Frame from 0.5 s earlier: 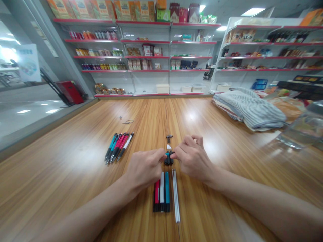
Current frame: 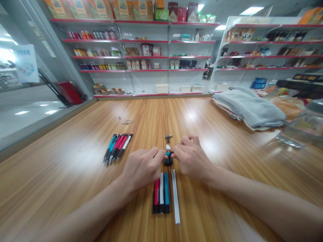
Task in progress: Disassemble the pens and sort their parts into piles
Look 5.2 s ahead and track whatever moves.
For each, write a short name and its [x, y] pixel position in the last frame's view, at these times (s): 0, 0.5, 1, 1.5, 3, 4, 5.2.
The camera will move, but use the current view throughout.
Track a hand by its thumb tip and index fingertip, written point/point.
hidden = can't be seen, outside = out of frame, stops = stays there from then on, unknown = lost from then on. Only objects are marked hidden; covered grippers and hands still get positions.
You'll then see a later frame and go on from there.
black pen grip section: [171, 154] [170, 155] [173, 151] [171, 151] [170, 151] [170, 152] [180, 139]
left hand: [163, 157]/[159, 161] [166, 155]/[159, 169] [162, 156]/[169, 151] [165, 157]/[168, 154] [165, 158]/[170, 151] [164, 157]/[165, 156] [160, 152]/[153, 159]
right hand: [174, 153]/[179, 158] [172, 156]/[177, 157] [172, 154]/[175, 155] [172, 154]/[174, 151] [175, 152]/[176, 152] [174, 154]/[175, 155] [183, 142]/[180, 142]

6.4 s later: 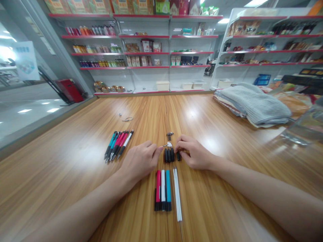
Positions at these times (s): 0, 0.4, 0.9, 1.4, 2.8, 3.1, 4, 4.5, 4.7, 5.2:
black pen grip section: [179, 156] [179, 156] [179, 157] [180, 149] [176, 155] stops
white ink refill: hidden hidden hidden hidden hidden hidden [172, 158] [172, 157] [172, 157] [167, 150]
small metal spring: hidden hidden hidden hidden hidden hidden [175, 157] [174, 156] [174, 156] [176, 146]
left hand: [161, 149]/[154, 156] [161, 150]/[154, 156] [161, 150]/[154, 156] [162, 150]/[154, 156] [164, 154]/[156, 158] [164, 153]/[156, 159] [167, 159]/[162, 163] [166, 158]/[162, 162] [167, 159]/[162, 161] [163, 153]/[157, 158]
right hand: [184, 153]/[177, 153] [185, 155]/[177, 155] [186, 158]/[178, 157] [182, 154]/[180, 149] [176, 164]/[177, 150] [176, 165]/[176, 149] [176, 166]/[174, 148] [176, 162]/[176, 148] [177, 160]/[175, 154] [180, 146]/[180, 148]

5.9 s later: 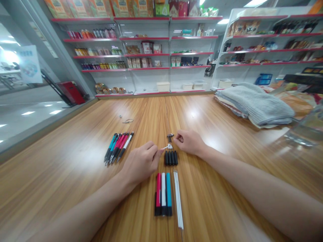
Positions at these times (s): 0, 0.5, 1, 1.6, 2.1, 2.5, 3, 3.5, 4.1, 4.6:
white ink refill: [164, 149] [164, 149] [164, 148] [164, 149] [164, 149] [165, 149] [164, 151] [175, 143] [189, 194] [190, 197]
right hand: [175, 139]/[179, 141] [177, 144]/[176, 144] [174, 143]/[175, 143] [174, 142]/[174, 142] [175, 142]/[174, 142] [175, 144]/[172, 143] [168, 151]/[169, 152] [181, 135]/[184, 138] [187, 175]/[191, 172] [189, 181]/[194, 176]

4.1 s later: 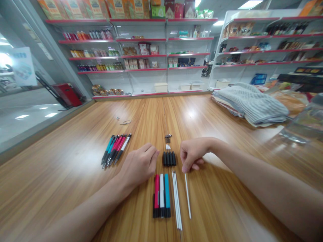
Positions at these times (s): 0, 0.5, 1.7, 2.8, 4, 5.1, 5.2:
teal pen barrel: hidden hidden hidden hidden [148, 156] [170, 141] [173, 136]
white ink refill: [188, 194] [188, 196] [179, 203] stops
left hand: [158, 153]/[153, 160] [158, 153]/[153, 159] [158, 153]/[153, 159] [157, 153]/[153, 160] [149, 140]/[151, 139] [162, 154]/[167, 150] [160, 156]/[165, 148]
right hand: [186, 175]/[190, 172] [188, 180]/[193, 176] [181, 190]/[191, 181] [183, 190]/[192, 181] [159, 172]/[154, 161] [177, 135]/[175, 137] [181, 129]/[179, 133]

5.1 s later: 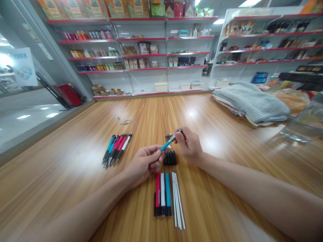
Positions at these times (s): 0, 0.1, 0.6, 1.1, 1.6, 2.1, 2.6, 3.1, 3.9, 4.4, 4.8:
teal pen barrel: [171, 141] [173, 136] [181, 133] [177, 133] hidden hidden hidden hidden hidden hidden hidden
small white click mechanism: hidden [155, 153] [155, 149] [155, 146] [160, 145] [165, 144] [170, 144] [168, 146] stops
left hand: [163, 153]/[167, 149] [161, 156]/[166, 148] [159, 147]/[158, 144] [159, 148]/[157, 148] [161, 150]/[164, 151] [162, 150]/[160, 161] [154, 144]/[156, 142] [157, 146]/[160, 143] [158, 148]/[162, 147] stops
right hand: [177, 134]/[176, 136] [182, 128]/[180, 133] [184, 126]/[182, 128] [175, 137]/[171, 137] [165, 152]/[161, 146] [164, 157]/[162, 150] [172, 142]/[172, 141] [171, 146]/[171, 144] [175, 150]/[173, 148] [173, 150]/[174, 149] [171, 150]/[172, 149]

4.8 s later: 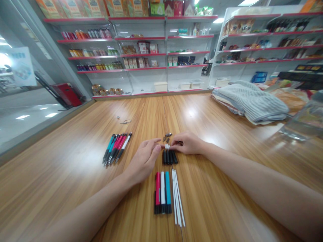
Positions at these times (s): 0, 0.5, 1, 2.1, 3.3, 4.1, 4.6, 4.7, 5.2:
left hand: [159, 147]/[164, 145] [159, 147]/[164, 145] [159, 147]/[164, 144] [157, 142]/[162, 138] [158, 144]/[163, 139] stops
right hand: [171, 149]/[172, 148] [170, 149]/[172, 148] [170, 149]/[171, 147] [173, 141]/[170, 141] [177, 134]/[175, 134] [177, 136]/[173, 134] [176, 135]/[173, 134] [176, 137]/[171, 136] [177, 144]/[173, 146]

